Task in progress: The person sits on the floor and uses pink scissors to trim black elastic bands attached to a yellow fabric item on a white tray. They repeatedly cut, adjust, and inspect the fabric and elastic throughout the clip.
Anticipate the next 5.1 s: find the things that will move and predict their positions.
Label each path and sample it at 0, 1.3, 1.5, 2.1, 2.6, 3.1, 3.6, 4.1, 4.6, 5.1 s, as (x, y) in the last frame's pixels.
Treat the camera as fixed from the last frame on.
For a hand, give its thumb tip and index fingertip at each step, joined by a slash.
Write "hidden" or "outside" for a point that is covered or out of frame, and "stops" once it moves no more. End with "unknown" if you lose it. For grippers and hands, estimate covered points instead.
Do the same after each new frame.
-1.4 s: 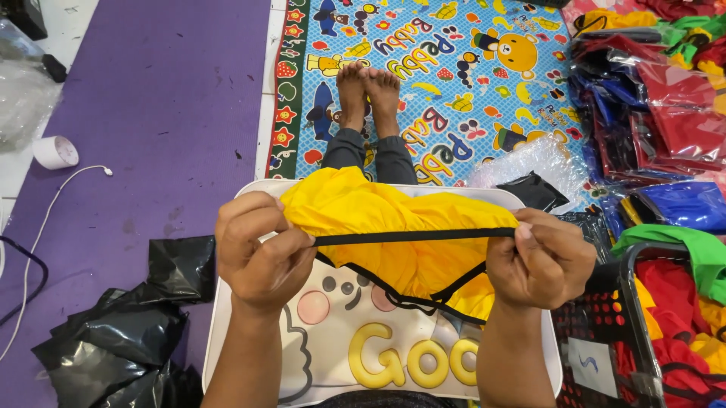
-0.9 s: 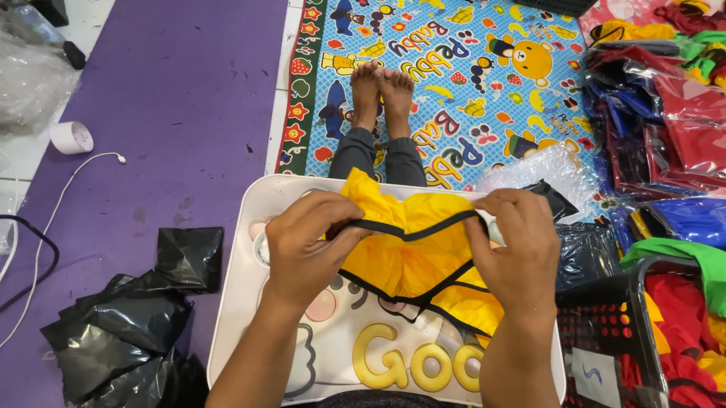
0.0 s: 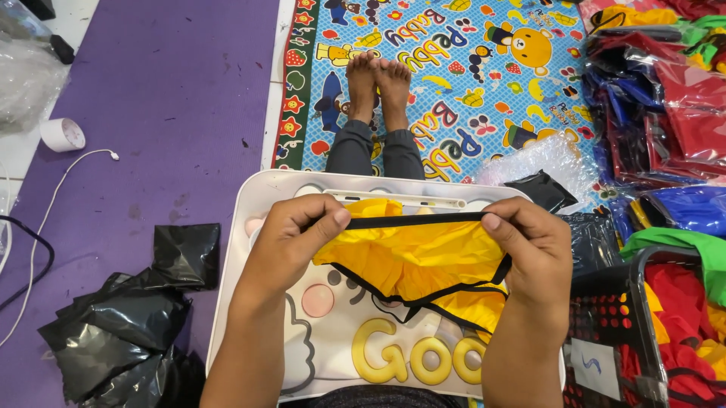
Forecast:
yellow fabric item with black elastic trim: (411, 258) (409, 232) (421, 227) (414, 199) (408, 223) (410, 207) (412, 204) (427, 241) (406, 267) (409, 261)
left hand: (341, 213)/(347, 234) (388, 222)/(389, 238) (359, 209)/(360, 228) (345, 198)/(327, 193) (391, 219)/(391, 236) (358, 199)/(349, 227) (351, 197)/(330, 203) (384, 234)/(381, 212) (415, 235)/(407, 229) (416, 238)/(414, 231)
right hand: (491, 218)/(484, 222) (451, 228)/(453, 238) (488, 227)/(500, 239) (537, 206)/(555, 209) (423, 238)/(431, 231) (500, 215)/(505, 234) (565, 210)/(583, 228) (508, 209)/(520, 194) (425, 251)/(426, 228) (435, 237)/(425, 242)

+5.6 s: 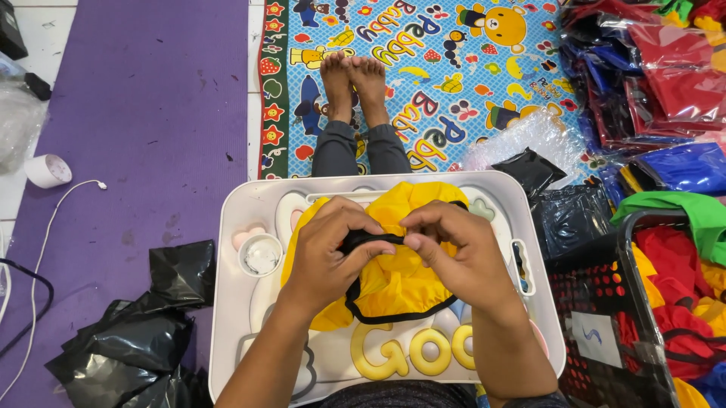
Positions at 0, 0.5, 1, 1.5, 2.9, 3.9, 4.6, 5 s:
yellow fabric item with black elastic trim: (388, 261) (397, 270) (398, 261) (392, 263) (380, 301) (374, 308) (370, 318) (367, 318)
pink-handled scissors: hidden (512, 310) (512, 310) (512, 310) (523, 297) (539, 307) (456, 286) (448, 281)
left hand: (391, 241)/(379, 232) (392, 241)/(383, 234) (390, 229)/(382, 189) (386, 233)/(390, 212) (373, 229)/(373, 224) (374, 232)/(375, 226) (380, 244)/(380, 234) (387, 255)/(385, 248)
right hand: (414, 230)/(405, 227) (411, 221)/(409, 219) (394, 232)/(408, 209) (397, 238)/(394, 222) (526, 333)/(537, 318) (550, 353)/(552, 344) (439, 356)/(464, 315) (438, 342)/(461, 313)

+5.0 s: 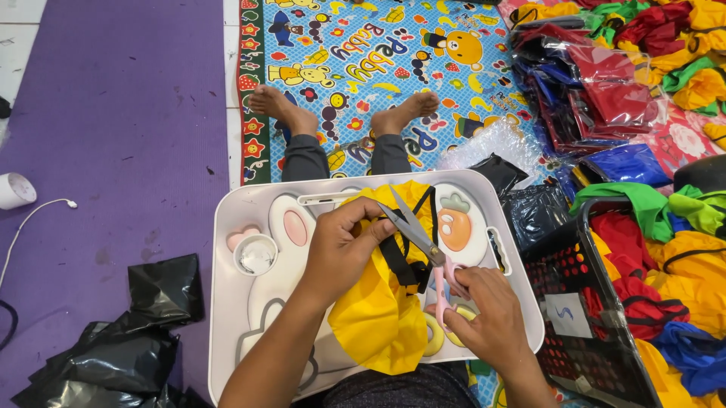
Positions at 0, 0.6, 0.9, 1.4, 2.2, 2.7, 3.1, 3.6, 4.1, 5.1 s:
yellow fabric item with black elastic trim: (380, 283) (379, 284) (383, 283) (382, 285) (397, 286) (405, 292) (404, 295) (404, 298) (400, 311) (393, 317)
pink-handled scissors: (436, 257) (440, 259) (462, 253) (439, 259) (468, 253) (443, 266) (443, 263) (442, 261) (455, 265) (468, 268)
left hand: (393, 227)/(391, 222) (393, 228)/(393, 220) (393, 225)/(394, 217) (395, 229)/(393, 224) (394, 222)/(395, 208) (396, 216)/(400, 206) (401, 224)/(405, 209) (399, 224)/(406, 209) (406, 231)/(412, 212) (407, 231)/(413, 220)
right hand: (434, 310)/(451, 281) (451, 306)/(458, 281) (444, 308)/(455, 281) (437, 308)/(455, 281) (444, 304)/(459, 277) (441, 317)/(453, 290) (439, 312)/(454, 287) (434, 314)/(445, 294) (457, 317)/(470, 289) (457, 325)/(476, 286)

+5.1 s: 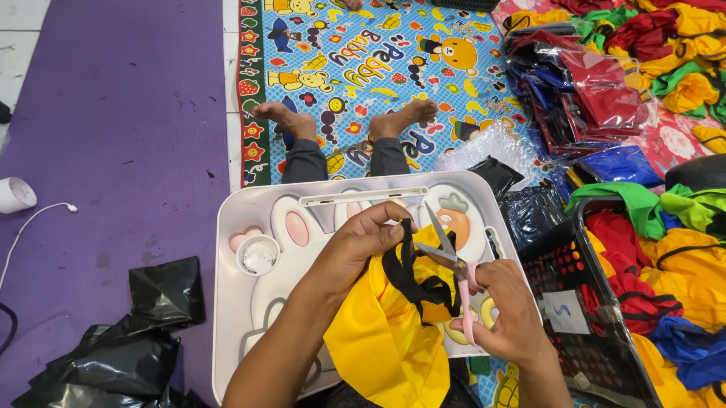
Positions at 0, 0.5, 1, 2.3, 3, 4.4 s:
yellow fabric item with black elastic trim: (389, 315) (386, 315) (398, 296) (398, 291) (397, 288) (393, 254)
pink-handled scissors: (459, 269) (449, 266) (457, 262) (447, 264) (467, 261) (437, 274)
left hand: (401, 231)/(407, 221) (403, 236)/(408, 225) (389, 216)/(392, 213) (391, 219)/(394, 217) (387, 215)/(385, 210) (377, 212)/(369, 202)
right hand: (450, 324)/(468, 285) (452, 308)/(466, 294) (461, 312)/(477, 282) (443, 315)/(465, 285) (449, 316)/(470, 288) (446, 336)/(452, 307)

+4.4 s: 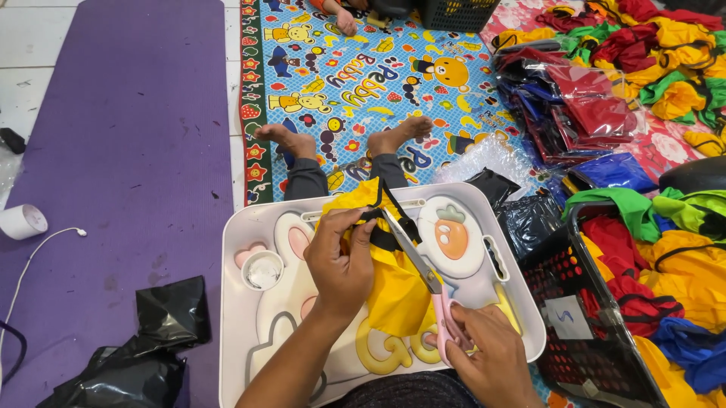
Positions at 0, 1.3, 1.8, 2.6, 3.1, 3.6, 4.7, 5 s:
yellow fabric item with black elastic trim: (388, 263) (399, 270) (401, 269) (403, 270) (398, 267) (395, 269) (396, 319) (409, 314)
pink-handled scissors: (433, 283) (429, 283) (430, 277) (455, 274) (440, 283) (446, 281) (469, 271) (497, 250)
left hand: (371, 223)/(363, 214) (376, 223)/(371, 216) (381, 225)/(378, 219) (375, 218)/(374, 212) (370, 219)/(368, 210) (370, 219)/(369, 210) (394, 254)/(398, 210) (403, 251)/(399, 220)
right hand: (445, 345)/(450, 316) (432, 344)/(445, 322) (433, 335)/(444, 311) (443, 337)/(458, 304) (456, 345)/(457, 317) (465, 339)/(464, 313) (476, 333)/(479, 305) (476, 308)/(487, 281)

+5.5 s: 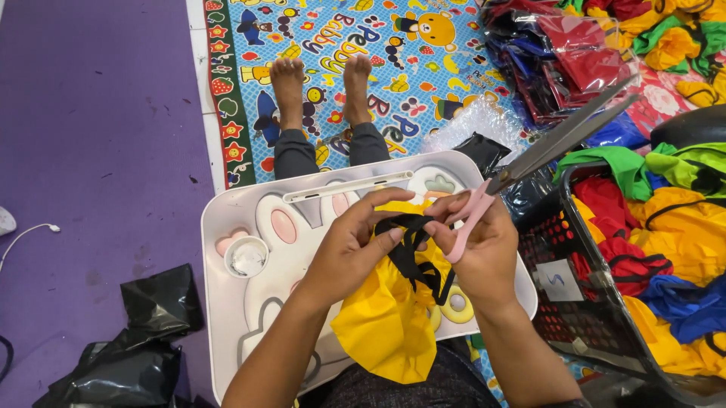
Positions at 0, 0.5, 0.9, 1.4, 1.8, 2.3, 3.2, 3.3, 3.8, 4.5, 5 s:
yellow fabric item with black elastic trim: (392, 292) (395, 289) (390, 267) (370, 248) (370, 245) (361, 239) (351, 233) stops
pink-handled scissors: (504, 178) (483, 171) (479, 188) (456, 203) (479, 195) (451, 220) (432, 247) (432, 247) (449, 244) (441, 254) (445, 250)
left hand: (402, 233)/(411, 201) (410, 240)/(403, 213) (392, 223)/(384, 203) (400, 227)/(397, 208) (399, 229)/(394, 209) (377, 214)/(366, 198) (372, 213)/(361, 199) stops
right hand: (425, 227)/(449, 211) (418, 224)/(435, 207) (432, 244)/(455, 221) (413, 219)/(435, 212) (410, 224)/(439, 213) (428, 281)/(450, 246) (451, 296)/(452, 267) (450, 293)/(453, 270) (453, 298)/(457, 274) (464, 306)/(461, 276) (469, 295)/(466, 278)

